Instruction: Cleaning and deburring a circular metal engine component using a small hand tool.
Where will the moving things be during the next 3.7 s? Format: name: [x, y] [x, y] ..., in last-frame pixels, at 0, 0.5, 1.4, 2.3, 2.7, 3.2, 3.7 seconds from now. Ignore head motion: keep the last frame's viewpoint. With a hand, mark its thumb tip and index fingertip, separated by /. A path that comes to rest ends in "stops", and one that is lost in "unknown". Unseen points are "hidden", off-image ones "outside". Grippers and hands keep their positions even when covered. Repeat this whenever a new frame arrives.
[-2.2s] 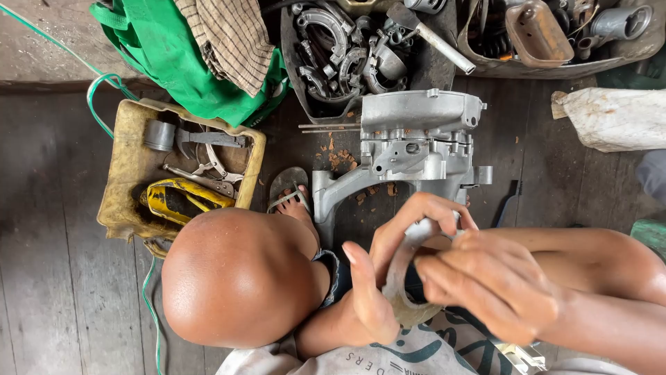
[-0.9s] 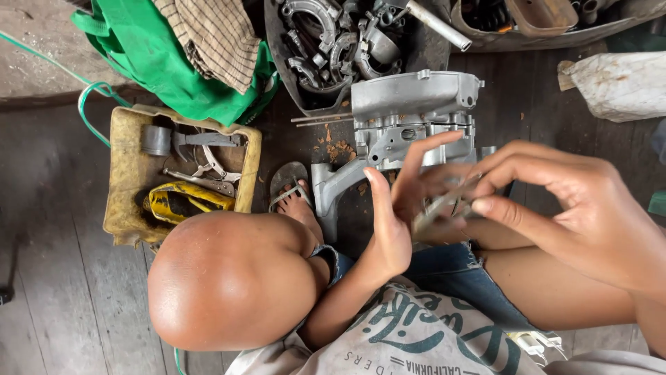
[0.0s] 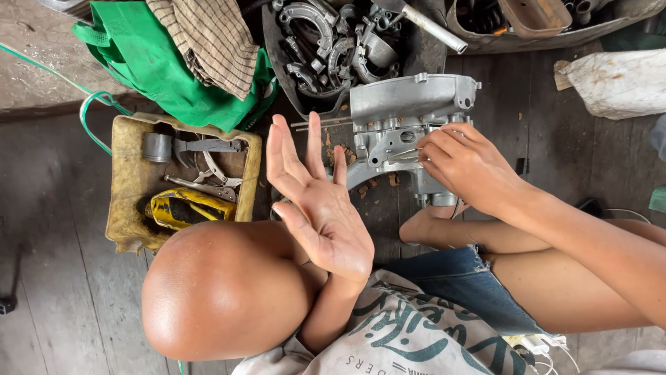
flat metal ring plate with tabs: [418, 153] [418, 155] [422, 158] [465, 208] [472, 233] [484, 273] [364, 158]
small flat scraper blade: hidden hidden hidden hidden [618, 173] [640, 54] [539, 85]
left hand: [277, 205]/[274, 130] [255, 216]/[262, 132] [339, 166]/[216, 155] [459, 226]/[458, 129] [446, 258]/[453, 156] [451, 294]/[465, 201] [367, 183]/[314, 126]
right hand: [427, 160]/[427, 157] [431, 158]/[431, 156] [432, 162]/[431, 157] [501, 185]/[501, 190] [622, 147]/[595, 159] [651, 53]/[622, 55] [549, 87]/[559, 80]

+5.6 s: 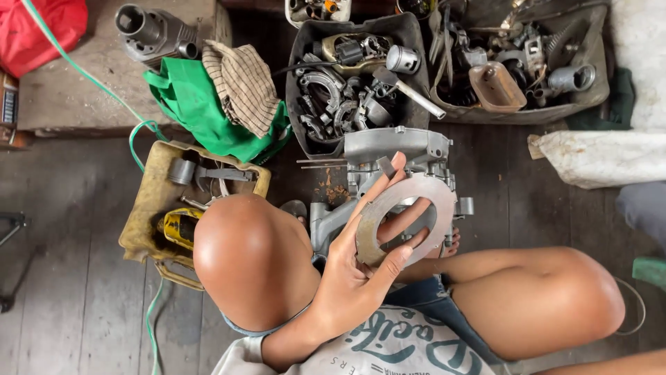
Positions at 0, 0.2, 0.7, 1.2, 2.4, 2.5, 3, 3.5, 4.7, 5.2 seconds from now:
flat metal ring plate with tabs: [405, 222] [397, 227] [374, 225] [383, 228] [388, 239] [385, 234] [369, 235] [363, 237] [340, 218] [337, 221]
blue-handled brush: hidden [455, 250] [385, 236] [390, 244] [526, 226] [498, 244] [465, 238] [386, 237] [420, 249] [407, 248]
small flat scraper blade: [386, 167] [378, 178] [360, 184] [373, 184] [374, 186] [370, 183] [351, 182] [346, 187] [304, 170] [299, 175]
left hand: [408, 252]/[392, 174] [401, 256]/[389, 188] [378, 255]/[375, 193] [380, 256]/[379, 191] [385, 264]/[386, 197] [383, 262]/[382, 195] [374, 257]/[374, 202] [301, 241]/[358, 191] [297, 226]/[315, 176] [293, 231]/[310, 184]
right hand: [635, 282]/[663, 257] [492, 282]/[500, 274] [416, 257]/[415, 258] [416, 258]/[417, 265] [522, 254]/[527, 252] [497, 263]/[507, 260] [464, 259]/[466, 257] [398, 266]/[402, 268] [436, 282]/[445, 288] [425, 278]/[429, 276]

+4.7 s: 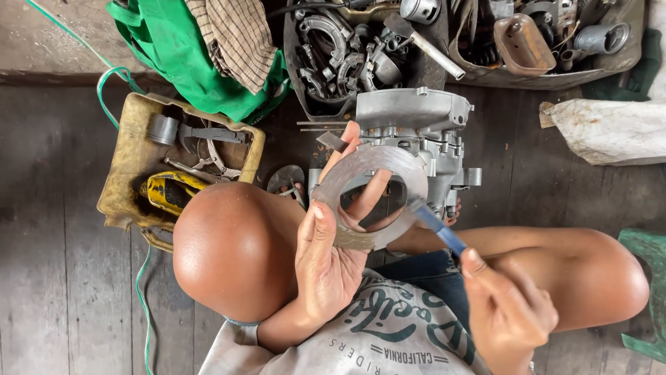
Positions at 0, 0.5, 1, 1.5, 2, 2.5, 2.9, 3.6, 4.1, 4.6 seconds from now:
flat metal ring plate with tabs: [370, 198] [367, 201] [391, 212] [394, 219] [388, 217] [389, 214] [386, 206] [381, 200] [396, 207] [403, 216]
blue-handled brush: [443, 232] [432, 231] [400, 268] [416, 216] [421, 199] [425, 190] [371, 226] [417, 215] [457, 206] [406, 206]
small flat scraper blade: [332, 141] [325, 146] [365, 155] [381, 161] [369, 162] [368, 159] [358, 153] [356, 150] [373, 155] [381, 162]
left hand: [323, 205]/[343, 148] [318, 210]/[336, 157] [305, 214]/[371, 178] [309, 216]/[387, 163] [341, 219]/[374, 160] [342, 217]/[375, 157] [335, 211]/[372, 157] [334, 203]/[364, 149] [345, 211]/[376, 154] [355, 217]/[386, 165]
right hand: [459, 267]/[469, 274] [449, 264]/[455, 262] [414, 291]/[411, 282] [431, 248]/[439, 260] [430, 240]/[434, 250] [431, 230]/[434, 223] [405, 243]/[407, 240] [436, 245]/[437, 232] [465, 235]/[469, 225] [429, 232]/[433, 232]

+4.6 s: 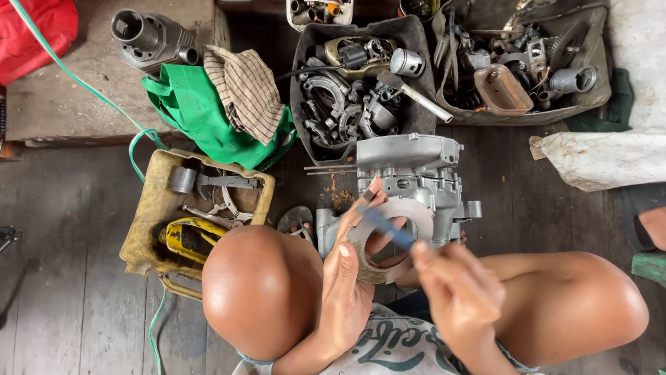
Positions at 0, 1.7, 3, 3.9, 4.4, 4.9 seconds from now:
flat metal ring plate with tabs: [389, 241] [445, 271] [373, 200] [428, 219] [445, 227] [453, 240]
small flat scraper blade: [367, 195] [433, 207] [453, 160] [414, 199] [437, 227] [447, 252]
left hand: [346, 243]/[373, 197] [391, 249]/[440, 208] [361, 217]/[322, 163] [429, 249]/[421, 158] [443, 272]/[451, 174] [415, 294]/[480, 189]
right hand: [419, 256]/[421, 256] outside/[647, 172] [462, 178]/[457, 150] [427, 213]/[423, 193] [451, 243]/[452, 220] [456, 263]/[460, 258]

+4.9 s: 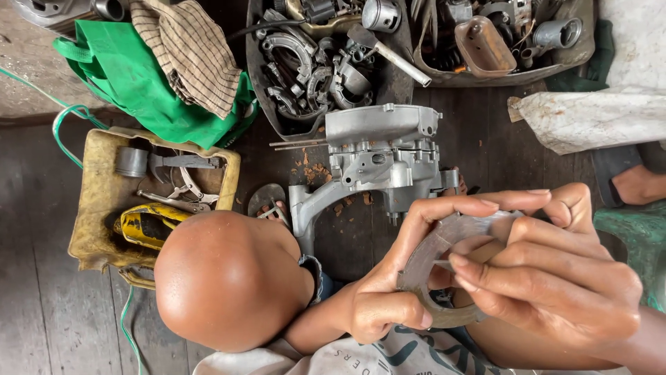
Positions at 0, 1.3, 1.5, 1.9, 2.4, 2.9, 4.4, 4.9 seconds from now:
small flat scraper blade: [444, 265] [445, 266] [444, 265] [446, 262] [442, 265] [437, 265] [411, 280] [409, 276]
left hand: [417, 331]/[492, 208] [422, 333]/[487, 216] [417, 332]/[484, 213] [422, 330]/[484, 212] [419, 332]/[483, 215] [425, 328]/[480, 214] [419, 316]/[496, 216] [426, 304]/[488, 213]
right hand: [455, 277]/[460, 273] [460, 274]/[463, 274] [459, 273]/[464, 275] [460, 271]/[465, 272] [455, 272]/[456, 277] [449, 271]/[447, 276] [424, 268]/[425, 274] [451, 295]/[439, 280]

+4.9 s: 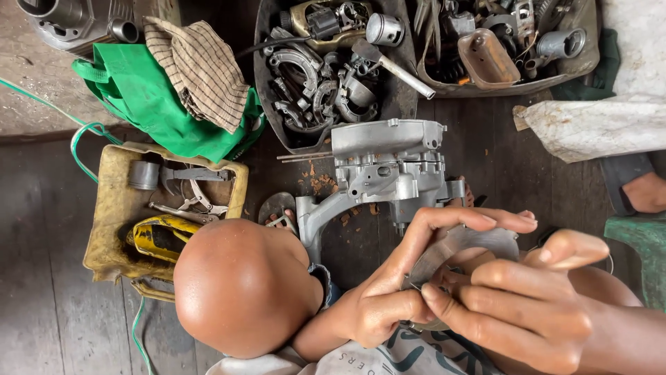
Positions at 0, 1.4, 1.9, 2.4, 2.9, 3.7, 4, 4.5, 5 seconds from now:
flat metal ring plate with tabs: [458, 273] [456, 281] [454, 290] [462, 297] [455, 296] [460, 301] [457, 301] [452, 301] [449, 297]
small flat scraper blade: [416, 286] [425, 264] [427, 272] [418, 292] [418, 296] [418, 301] [425, 290] [419, 296] [417, 290]
left hand: [433, 316]/[493, 228] [357, 278]/[484, 200] [360, 278]/[505, 232] [378, 271]/[512, 246] [371, 266]/[510, 244] [377, 275]/[516, 252] [369, 271]/[514, 251] [384, 267]/[510, 255] [375, 265]/[508, 246]
right hand: [458, 307]/[447, 291] [467, 270]/[447, 279] [467, 279]/[445, 283] [480, 309]/[434, 296] [490, 289]/[438, 286] [460, 310]/[443, 318] [473, 300]/[442, 301] [440, 303]/[440, 310] [443, 294]/[436, 308]

